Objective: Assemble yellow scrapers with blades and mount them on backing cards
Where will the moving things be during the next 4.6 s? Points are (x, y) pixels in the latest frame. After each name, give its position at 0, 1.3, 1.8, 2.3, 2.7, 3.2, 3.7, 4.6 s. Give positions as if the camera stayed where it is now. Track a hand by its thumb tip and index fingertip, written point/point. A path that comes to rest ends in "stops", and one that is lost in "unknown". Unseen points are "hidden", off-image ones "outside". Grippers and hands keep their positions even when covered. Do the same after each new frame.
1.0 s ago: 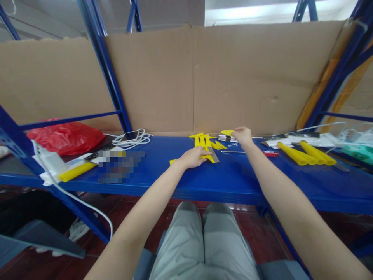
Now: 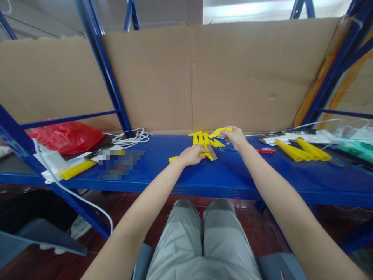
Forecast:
yellow plastic clamp plate: (223, 131) (215, 147) (211, 151) (211, 151) (211, 151) (211, 152) (211, 151) (214, 151)
right hand: (219, 132)/(222, 129) (213, 144)/(215, 141) (210, 146)/(211, 143) (210, 146)/(209, 142) (209, 147)/(209, 143) (208, 148)/(208, 144) (211, 143)/(210, 142) (211, 140)/(210, 141)

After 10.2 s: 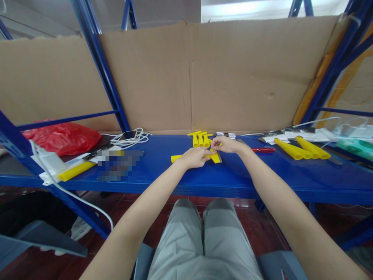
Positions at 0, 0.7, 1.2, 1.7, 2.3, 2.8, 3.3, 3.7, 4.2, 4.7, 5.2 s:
right hand: (214, 148)/(213, 149) (214, 149)/(214, 149) (214, 148)/(215, 148) (215, 147)/(214, 142) (215, 147)/(215, 143) (214, 148)/(214, 147) (214, 145)/(211, 147) (214, 142)/(212, 144) (218, 144)/(218, 147) (223, 147)/(218, 149) (226, 146)/(217, 149)

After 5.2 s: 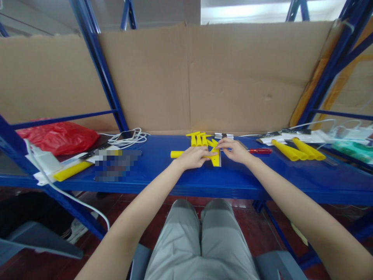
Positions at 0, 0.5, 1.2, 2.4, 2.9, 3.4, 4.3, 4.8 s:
yellow scraper handle with blade: (196, 156) (196, 156) (195, 155) (183, 146) (193, 158) (196, 164) stops
yellow plastic clamp plate: (216, 157) (216, 157) (214, 153) (198, 132) (197, 138) (209, 148) (210, 147) (207, 147)
left hand: (208, 158)/(216, 154) (208, 158)/(216, 154) (207, 156)/(214, 151) (197, 136)/(201, 131) (202, 143)/(203, 141) (209, 153)/(210, 152) stops
right hand: (223, 147)/(215, 150) (222, 147)/(215, 151) (217, 148)/(216, 142) (235, 141)/(231, 141) (235, 144)/(232, 144) (235, 144)/(231, 143) (230, 145)/(231, 146) (223, 142)/(225, 145)

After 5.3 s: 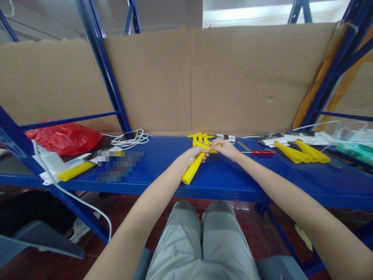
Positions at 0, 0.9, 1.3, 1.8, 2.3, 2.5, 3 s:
right hand: (211, 148)/(212, 149) (211, 149)/(213, 147) (212, 150)/(214, 145) (211, 149)/(212, 145) (227, 140)/(227, 138) (237, 143)/(237, 144) (214, 150)/(217, 151)

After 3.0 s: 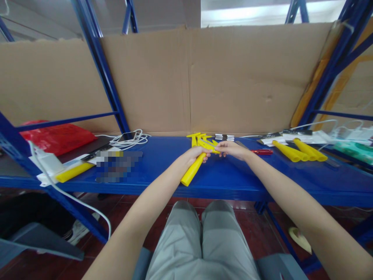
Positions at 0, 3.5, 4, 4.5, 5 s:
red-handled screwdriver: (252, 152) (239, 143) stops
right hand: (213, 149)/(216, 151) (245, 145)/(242, 144) stops

